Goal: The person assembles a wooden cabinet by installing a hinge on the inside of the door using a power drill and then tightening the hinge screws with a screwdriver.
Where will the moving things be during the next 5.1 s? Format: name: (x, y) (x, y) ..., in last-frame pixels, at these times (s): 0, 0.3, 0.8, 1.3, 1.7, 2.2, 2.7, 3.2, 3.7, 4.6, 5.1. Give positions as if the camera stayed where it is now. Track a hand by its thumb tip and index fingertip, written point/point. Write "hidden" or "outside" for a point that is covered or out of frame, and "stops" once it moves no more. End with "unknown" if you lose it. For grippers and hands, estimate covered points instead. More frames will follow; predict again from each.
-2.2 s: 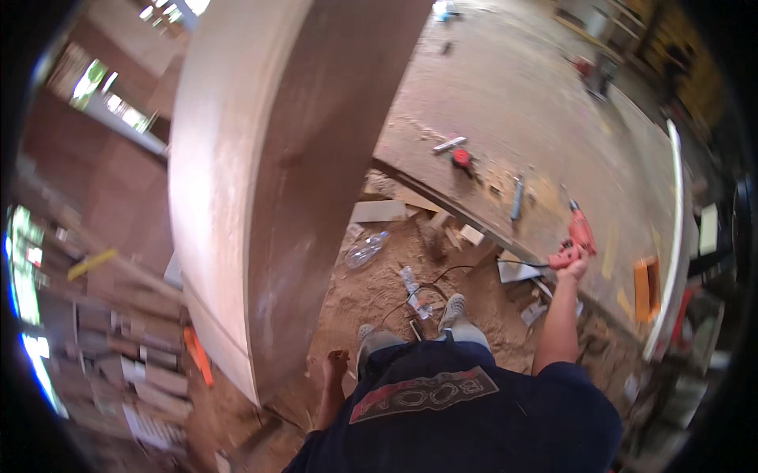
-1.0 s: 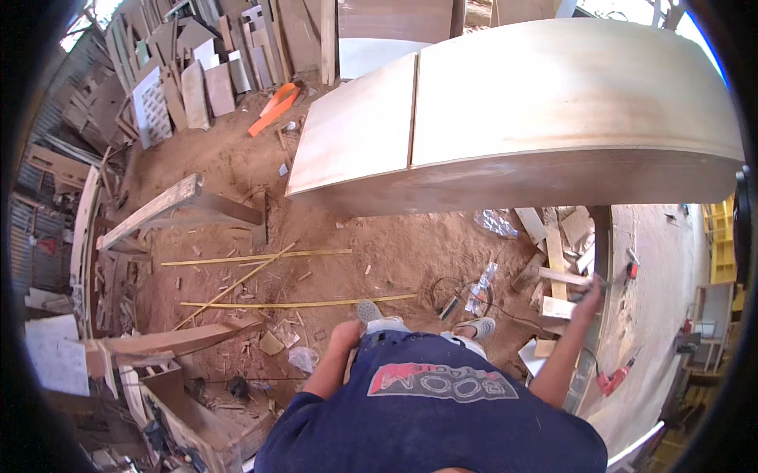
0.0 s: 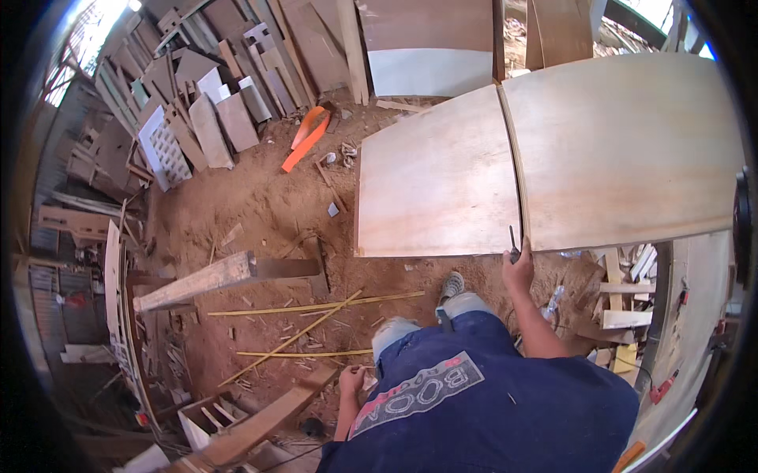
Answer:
blue-gray handled screwdriver: (514, 250) (514, 251) (522, 243) (523, 253) (514, 266) (437, 211) (410, 216) (411, 171) (359, 174) (370, 176) (382, 163)
small hinged plywood cabinet door: (438, 181) (438, 181) (446, 174) (452, 175) (443, 176) (394, 123) (386, 81) (381, 75) (391, 75) (382, 46) (359, 38)
left hand: (364, 365)/(358, 366) (349, 334)/(345, 334) (359, 246)/(358, 240) (435, 264)/(449, 233) (439, 251)/(457, 218) (349, 121)/(349, 111) (333, 49)/(326, 54) (328, 31)/(321, 38) (336, 31)/(324, 38) (316, 31)/(316, 32) (305, 15)/(300, 7)
right hand: (508, 253)/(527, 237) (506, 253)/(530, 240) (512, 248)/(524, 248) (505, 245)/(515, 244) (497, 247)/(514, 245) (420, 212)/(430, 206) (402, 214)/(409, 216) (405, 173)/(412, 178) (349, 170)/(360, 178) (364, 181)/(373, 182) (376, 169)/(383, 169)

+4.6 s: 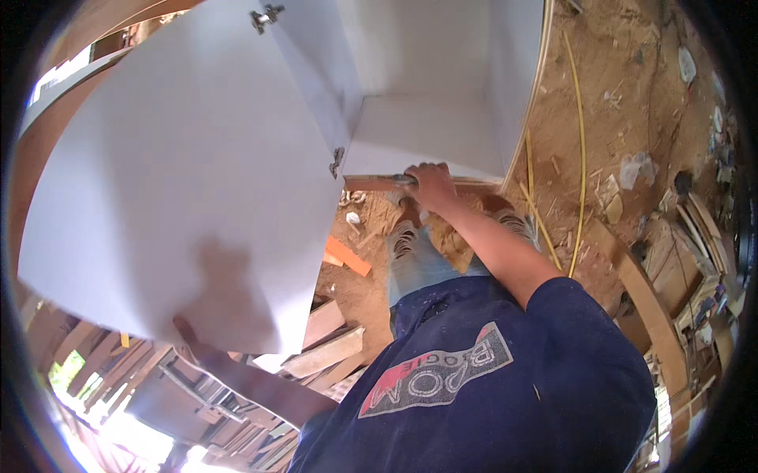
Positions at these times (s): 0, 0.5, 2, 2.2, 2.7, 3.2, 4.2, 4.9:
blue-gray handled screwdriver: (403, 179) (372, 161) (368, 157) (367, 156) (367, 158) (486, 177) (624, 201) (672, 180)
small hinged plywood cabinet door: (195, 183) (207, 201) (206, 212) (207, 212) (203, 211) (197, 201) (405, 132) (454, 46)
left hand: (175, 321)/(180, 310) (158, 343)/(151, 342) (158, 359)/(151, 358) (161, 356)/(155, 362) (162, 350)/(157, 353) (215, 333)/(210, 317) (503, 227)/(458, 213) (547, 83)/(506, 68)
right hand: (409, 187)/(409, 174) (381, 168)/(380, 158) (368, 164)/(378, 156) (364, 160)/(375, 154) (364, 158)/(379, 160) (482, 188)/(492, 181) (617, 209)/(621, 205) (667, 184)/(672, 186)

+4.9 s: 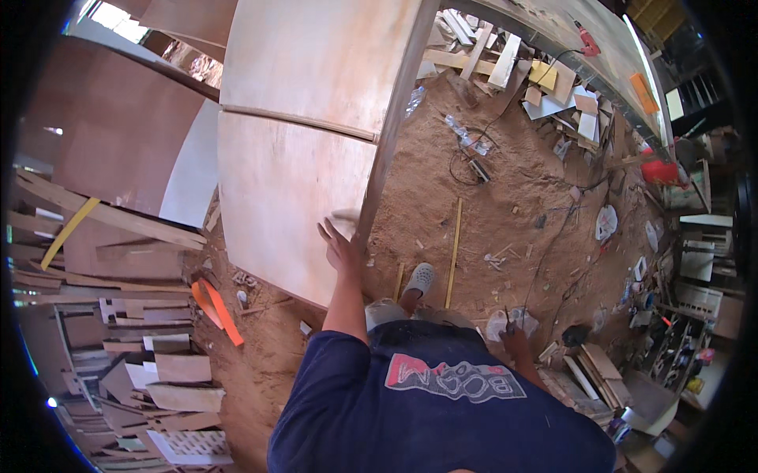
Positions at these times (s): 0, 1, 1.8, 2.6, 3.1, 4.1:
blue-gray handled screwdriver: (509, 326) (396, 160) (407, 159) (411, 166) (408, 152) (384, 160)
small hinged plywood cabinet door: (294, 201) (280, 191) (272, 189) (278, 198) (289, 194) (287, 194)
left hand: (355, 236)/(323, 221) (286, 254)/(275, 254) (226, 163)/(223, 165) (232, 233)/(231, 248) (306, 275)/(291, 277) (338, 284)/(343, 285)
right hand: (500, 330)/(510, 332) (381, 161)/(393, 170) (391, 161)/(401, 166) (396, 154)/(406, 156) (393, 155)/(401, 159) (368, 173)/(377, 167)

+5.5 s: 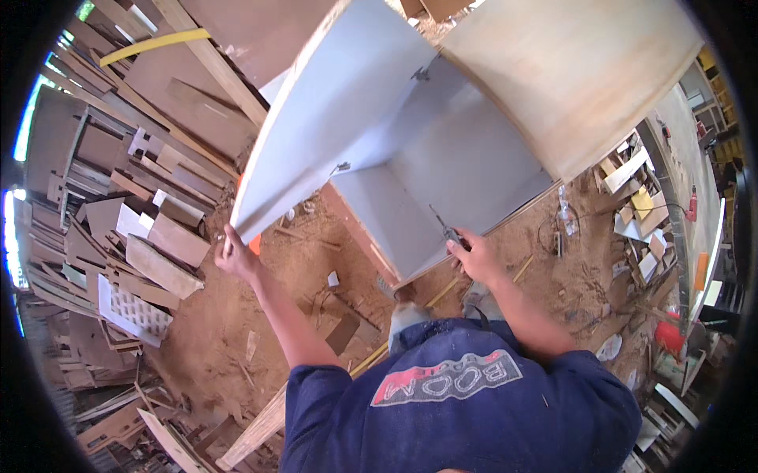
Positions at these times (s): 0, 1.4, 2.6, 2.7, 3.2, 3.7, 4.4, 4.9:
blue-gray handled screwdriver: (452, 234) (385, 202) (359, 188) (359, 187) (358, 186) (358, 186) (358, 184) (390, 212)
small hinged plywood cabinet door: (332, 112) (281, 86) (256, 107) (254, 107) (250, 108) (250, 106) (257, 103) (281, 79)
left hand: (230, 224)/(228, 232) (180, 144)/(189, 139) (171, 140)/(160, 132) (165, 142)/(156, 133) (154, 146)/(149, 134) (154, 146)/(149, 137) (178, 140)/(162, 132) (184, 174)/(188, 171)
right hand: (452, 243)/(450, 234) (383, 209)/(390, 205) (359, 194)/(365, 191) (359, 192)/(366, 191) (358, 186)/(365, 193) (356, 187)/(363, 196) (357, 181)/(361, 195) (382, 216)/(392, 222)

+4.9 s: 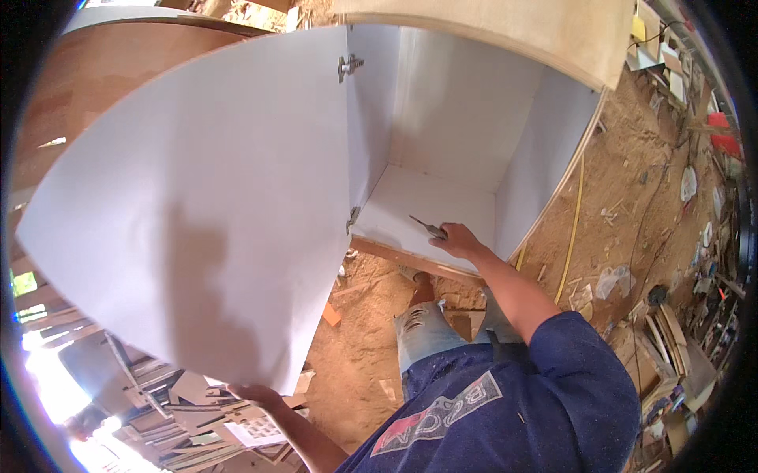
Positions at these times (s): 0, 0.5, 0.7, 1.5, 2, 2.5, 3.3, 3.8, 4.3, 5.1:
blue-gray handled screwdriver: (434, 231) (525, 239) (564, 248) (636, 302) (655, 251) (599, 117) (620, 116) (619, 123) (622, 118) (621, 126)
small hinged plywood cabinet door: (213, 207) (298, 203) (339, 201) (437, 161) (434, 154) (458, 150) (471, 142) (474, 143) (470, 136) (466, 133)
left hand: (226, 382)/(225, 364) (346, 389)/(333, 370) (408, 367)/(381, 360) (543, 243)/(519, 237) (526, 212)/(511, 214) (469, 171)/(454, 175) (349, 47)/(330, 54) (351, 45)/(330, 57) (356, 44)/(333, 55) (351, 44)/(333, 38)
right hand: (429, 243)/(442, 238) (526, 254)/(533, 245) (559, 260)/(565, 250) (632, 310)/(638, 309) (649, 261)/(654, 253) (596, 132)/(589, 118) (606, 125)/(602, 114) stops

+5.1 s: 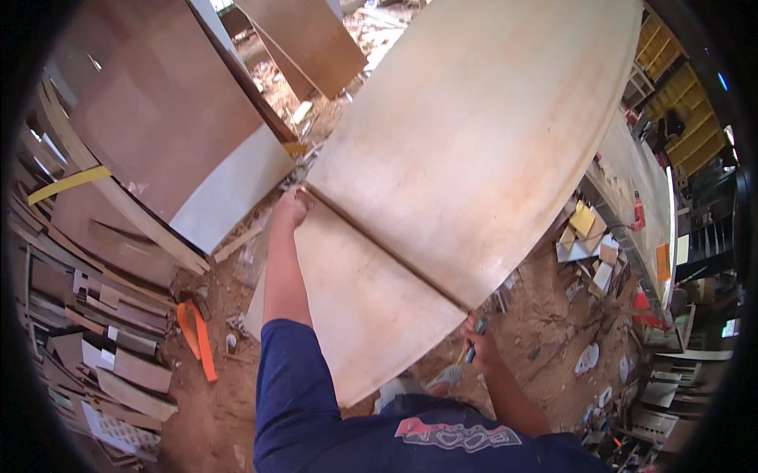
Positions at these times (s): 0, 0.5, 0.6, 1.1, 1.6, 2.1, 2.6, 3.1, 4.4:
blue-gray handled screwdriver: (478, 331) (474, 330) (476, 331) (470, 330) (463, 325) (412, 394) (407, 418) (383, 377) (352, 339)
small hinged plywood cabinet door: (361, 296) (359, 292) (362, 290) (344, 301) stops
left hand: (310, 201)/(302, 187) (310, 204)/(298, 192) (311, 203)/(297, 192) (320, 257)/(295, 240) (343, 421)/(341, 410) (331, 452)/(324, 449) (302, 456)/(296, 453) (270, 371)/(266, 367) (286, 268)/(284, 258)
right hand: (464, 332)/(465, 321) (462, 333)/(464, 316) (462, 333)/(464, 315) (459, 330)/(461, 319) (449, 327)/(454, 310) (398, 393)/(399, 384) (395, 421)/(396, 415) (371, 380)/(378, 369) (342, 344)/(351, 333)

